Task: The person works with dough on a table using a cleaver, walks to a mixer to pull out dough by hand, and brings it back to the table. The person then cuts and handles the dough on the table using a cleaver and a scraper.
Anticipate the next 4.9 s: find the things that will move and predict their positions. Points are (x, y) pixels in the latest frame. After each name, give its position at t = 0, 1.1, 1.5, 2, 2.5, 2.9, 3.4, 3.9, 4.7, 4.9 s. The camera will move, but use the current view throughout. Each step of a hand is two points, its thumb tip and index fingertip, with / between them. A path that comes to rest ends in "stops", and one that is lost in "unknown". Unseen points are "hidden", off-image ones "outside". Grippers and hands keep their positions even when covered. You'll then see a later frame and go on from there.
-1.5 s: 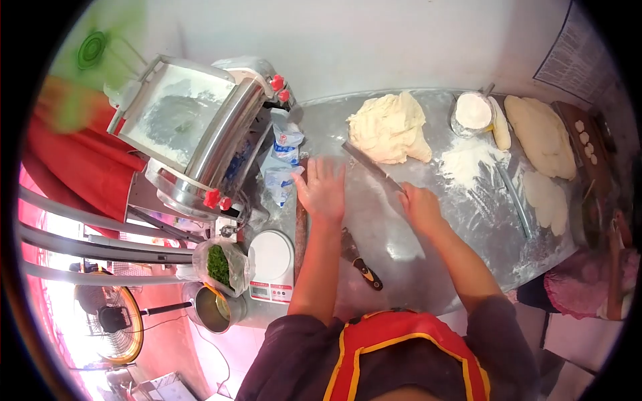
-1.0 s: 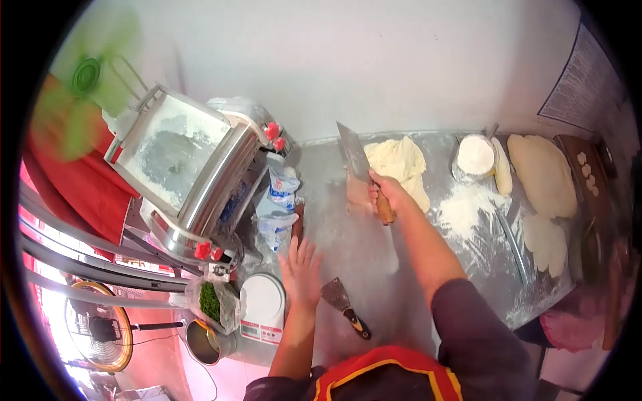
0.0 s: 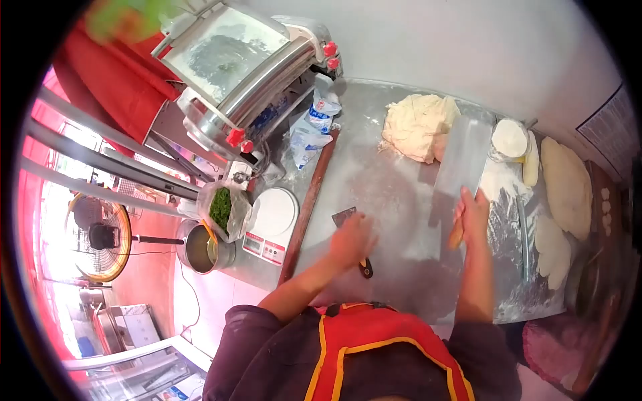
cleaver with wooden handle: (464, 165) outside outside outside (574, 381) (591, 355) (594, 351) hidden hidden hidden
left hand: (374, 235)/(369, 220) (455, 372)/(467, 365) outside (546, 400)/(549, 397) (580, 352)/(577, 352) (601, 312)/(598, 313) unknown
right hand: (461, 188)/(462, 194) outside outside outside (570, 385)/(568, 389) (589, 357)/(588, 359) (593, 351)/(594, 351) unknown

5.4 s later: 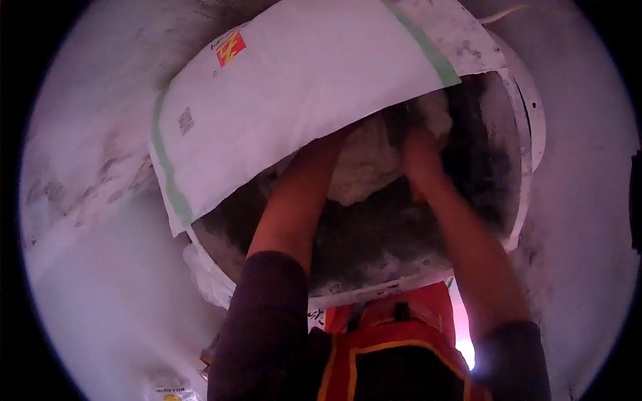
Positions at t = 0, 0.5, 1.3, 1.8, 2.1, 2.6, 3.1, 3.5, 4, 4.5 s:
cleaver with wooden handle: (403, 128) (380, 140) (361, 141) (397, 132) (396, 136) (369, 142) (370, 153) (370, 170) (378, 138) (382, 122)
large rough lump of dough: (359, 162) hidden hidden hidden (337, 171) (332, 173) (325, 177) (317, 184) (340, 171) (350, 171)
right hand: (399, 147)/(401, 139) (367, 136)/(371, 116) (353, 164)/(355, 147) (409, 160)/(405, 160) (404, 161)/(404, 157) (365, 146)/(360, 138) (377, 170)/(377, 173) (388, 198)/(391, 199) (385, 158)/(386, 152) (376, 120)/(373, 111)

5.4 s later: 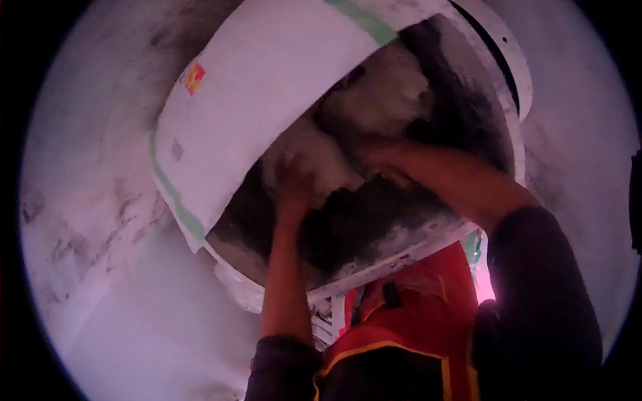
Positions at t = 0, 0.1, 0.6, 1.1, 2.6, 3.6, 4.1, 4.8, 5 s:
cleaver with wooden handle: (341, 135) (341, 135) (352, 113) (355, 109) (364, 115) (348, 121) (331, 141) (352, 154) (368, 166)
large rough lump of dough: (311, 160) (313, 160) (320, 156) (321, 156) (339, 153) (331, 173) (314, 187) (334, 171) (321, 169)
left hand: (305, 170)/(302, 156) (300, 151)/(291, 139) (312, 123)/(306, 108) (324, 188)/(310, 166) (303, 117)/(286, 105) (329, 168)/(317, 152) (331, 204)/(319, 186) (319, 172)/(310, 170) (340, 135)/(325, 128)
right hand: (351, 150)/(351, 151) (354, 153)/(353, 154) (383, 142)/(380, 141) (381, 132)/(377, 126) (377, 114)/(369, 104) (352, 123)/(343, 114) (328, 155)/(318, 144) (343, 168)/(333, 154) (354, 168)/(345, 154)

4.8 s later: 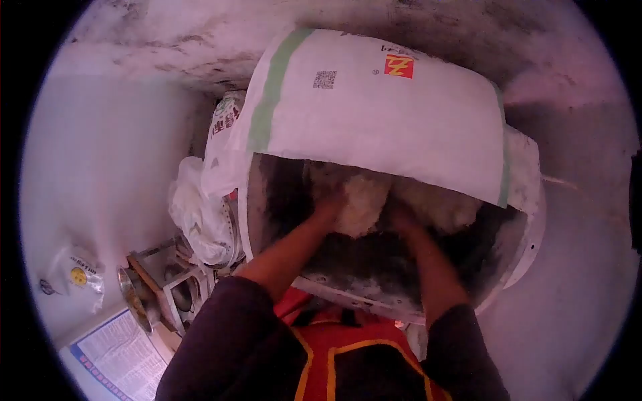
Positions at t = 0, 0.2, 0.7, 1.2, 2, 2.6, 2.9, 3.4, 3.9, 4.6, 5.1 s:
cleaver with wooden handle: (387, 209) (388, 226) (378, 219) (396, 235) outside hidden hidden hidden hidden outside outside
large rough lump of dough: (356, 200) (360, 195) (362, 199) (366, 207) (407, 353) hidden hidden outside outside outside outside
left hand: (348, 191)/(341, 182) (396, 192)/(390, 176) (359, 162)/(353, 155) (361, 182)/(368, 189) (373, 379)/(415, 363) unknown
right hand: (374, 211)/(375, 195) (381, 219)/(381, 203) (364, 214)/(369, 201) (382, 222)/(380, 211) outside/(443, 397) unknown

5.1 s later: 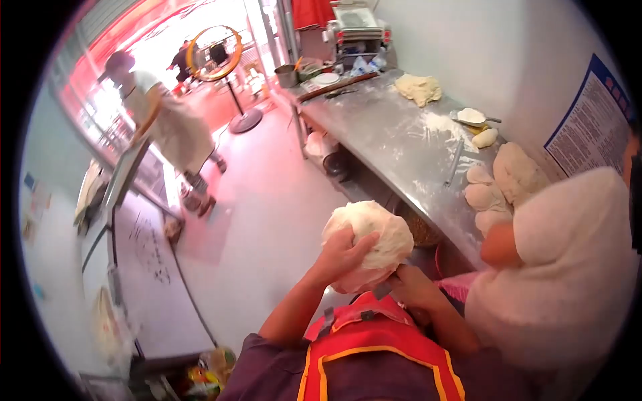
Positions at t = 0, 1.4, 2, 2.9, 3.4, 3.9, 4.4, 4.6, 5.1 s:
cleaver with wooden handle: (385, 288) (400, 66) (393, 55) (384, 74) (391, 64) (420, 54) (420, 58) (414, 58) (410, 56)
large rough lump of dough: (367, 245) (389, 62) (393, 63) (385, 62) (384, 76) (388, 69) (401, 66) (397, 66) (383, 46)
left hand: (374, 237)/(369, 235) (384, 67)/(390, 74) (394, 60)/(397, 67) (385, 68)/(374, 67) (379, 66)/(374, 72) (389, 80)/(383, 69) (405, 69)/(401, 60) (399, 72)/(397, 64) (388, 56)/(393, 47)
right hand: (386, 275)/(384, 272) (403, 63)/(405, 64) (393, 53)/(396, 55) (376, 79)/(386, 77) (384, 67)/(391, 71) (406, 56)/(421, 60) (408, 61)/(418, 66) (403, 63)/(415, 63) (397, 63)/(409, 63)

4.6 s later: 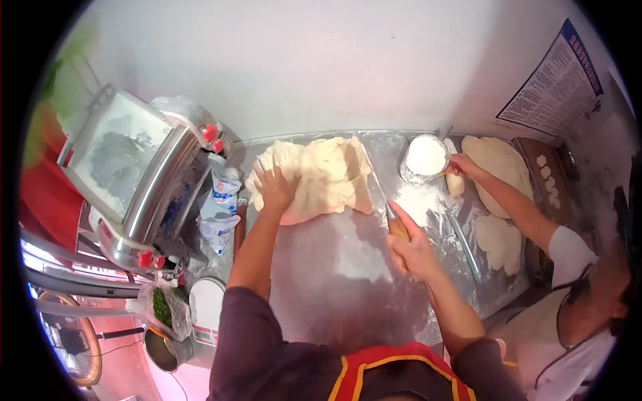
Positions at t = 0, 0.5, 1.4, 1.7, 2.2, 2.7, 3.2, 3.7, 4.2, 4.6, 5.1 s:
cleaver with wooden handle: (379, 187) (377, 197) (403, 277) (391, 281) (393, 296) (387, 290) (405, 302) (390, 310) (394, 299) stops
large rough lump of dough: (291, 181) (280, 211) (301, 216) (290, 197) (295, 217) (286, 189) (300, 197) (284, 191) stops
left hand: (295, 182)/(274, 165) (303, 217)/(281, 172) (313, 227)/(302, 178) (314, 210)/(302, 177) (237, 154)/(270, 157) (322, 194)/(313, 173) (343, 175)/(324, 152) (414, 241)/(415, 217) (400, 205)/(408, 215) (411, 219)/(414, 226) (360, 245)/(362, 239)
right hand: (388, 239)/(391, 203) (387, 256)/(387, 216) (409, 326)/(410, 295) (400, 327)/(401, 297) (403, 339)/(401, 308) (400, 337)/(399, 308) (413, 346)/(411, 319) (403, 344)/(404, 320) (404, 334)/(405, 317) (404, 334)/(411, 314) (408, 332)/(412, 311)

